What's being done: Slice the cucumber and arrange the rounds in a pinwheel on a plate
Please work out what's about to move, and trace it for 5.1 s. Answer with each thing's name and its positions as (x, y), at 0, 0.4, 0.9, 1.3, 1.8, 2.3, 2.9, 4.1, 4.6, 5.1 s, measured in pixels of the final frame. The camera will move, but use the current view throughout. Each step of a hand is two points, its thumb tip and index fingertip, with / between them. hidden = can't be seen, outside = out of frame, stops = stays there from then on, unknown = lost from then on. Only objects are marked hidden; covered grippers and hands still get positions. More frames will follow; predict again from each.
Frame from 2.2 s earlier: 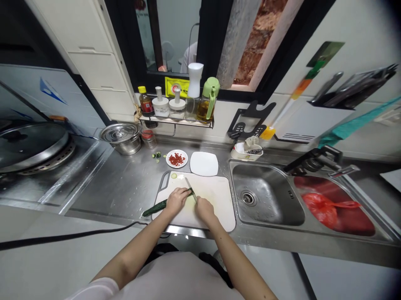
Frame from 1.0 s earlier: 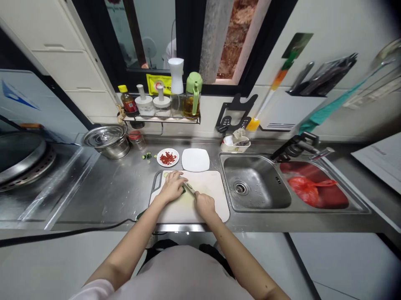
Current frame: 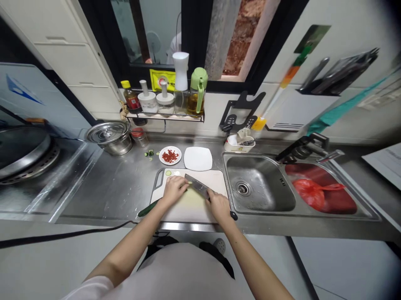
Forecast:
kitchen knife with black handle: (202, 190) (203, 190) (201, 188) (201, 188) (200, 187) (194, 190) (189, 190) (189, 189) stops
thin cucumber round: (189, 183) (171, 174) stops
left hand: (187, 183)/(187, 184) (169, 175)/(168, 174) (168, 172)/(169, 170) (168, 172)/(169, 172) (173, 183)/(174, 182) (182, 190)/(185, 188) stops
right hand: (208, 199)/(209, 192) (209, 199)/(210, 193) (207, 197)/(208, 193) (207, 196)/(207, 192) (206, 195)/(206, 192) (198, 197)/(198, 197) (196, 198)/(195, 200) (196, 199)/(195, 200) (195, 199)/(193, 198) (194, 198)/(192, 197)

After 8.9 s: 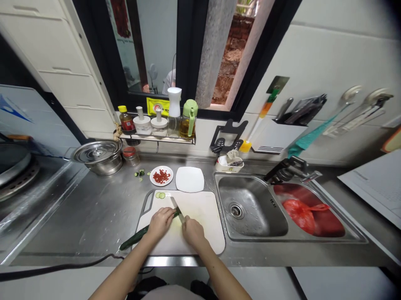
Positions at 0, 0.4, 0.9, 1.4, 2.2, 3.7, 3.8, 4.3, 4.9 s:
kitchen knife with black handle: (180, 214) (178, 212) (182, 212) (188, 214) (189, 215) (193, 210) (194, 210) (192, 212) (185, 215)
thin cucumber round: hidden hidden hidden (181, 205) (175, 196) (165, 194) stops
left hand: (173, 214)/(176, 212) (172, 214)/(176, 212) (171, 211)/(174, 203) (178, 206)/(178, 199) (176, 198)/(175, 197) (160, 192)/(161, 190) (158, 193)/(159, 190) (168, 214)/(171, 212) (172, 216)/(176, 212)
right hand: (186, 223)/(185, 222) (185, 221)/(183, 218) (188, 221)/(187, 220) (191, 223)/(191, 216) (195, 225)/(195, 217) (199, 220)/(199, 218) (199, 220)/(200, 217) (197, 220)/(197, 216) (190, 224)/(189, 224)

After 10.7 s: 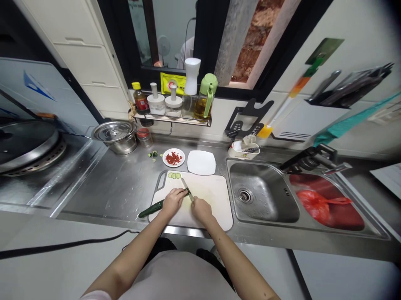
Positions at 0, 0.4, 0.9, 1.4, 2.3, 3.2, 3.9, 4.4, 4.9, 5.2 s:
kitchen knife with black handle: (190, 194) (190, 195) (190, 193) (191, 193) (200, 197) (208, 197) (206, 195) (206, 197) (205, 192) (200, 191)
thin cucumber round: hidden hidden hidden hidden (193, 190) (181, 177) stops
left hand: (183, 195)/(189, 192) (183, 195)/(189, 192) (184, 194)/(188, 192) (182, 193)/(184, 190) (192, 189)/(192, 187) (180, 177)/(179, 176) (178, 176)/(180, 173) (179, 175)/(180, 175) (180, 188)/(182, 188) (183, 193)/(185, 191)
right hand: (195, 202)/(194, 202) (195, 202)/(194, 202) (196, 202)/(195, 202) (199, 203)/(197, 201) (207, 201)/(204, 193) (215, 207)/(215, 201) (214, 204)/(214, 200) (214, 206)/(213, 201) (211, 203)/(210, 200) (205, 202)/(204, 202)

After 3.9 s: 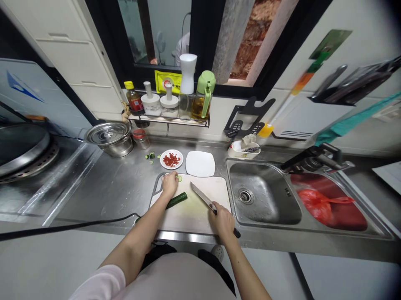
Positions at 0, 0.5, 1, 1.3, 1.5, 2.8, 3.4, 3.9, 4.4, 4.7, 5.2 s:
kitchen knife with black handle: (205, 198) (205, 200) (203, 195) (198, 194) (193, 197) (190, 198) (191, 200) stops
long dark green cucumber: (166, 205) (166, 205) (160, 210) stops
left hand: (176, 178)/(178, 175) (177, 177)/(177, 177) (178, 191)/(180, 191) (181, 197)/(183, 194) stops
right hand: (213, 208)/(213, 203) (213, 210)/(213, 204) (210, 206)/(209, 203) (203, 206)/(203, 205) (199, 209)/(198, 209) (196, 208)/(194, 206) (197, 212)/(195, 211) (197, 211)/(194, 209) (195, 209)/(192, 207) (197, 213)/(194, 211) (196, 212)/(194, 211)

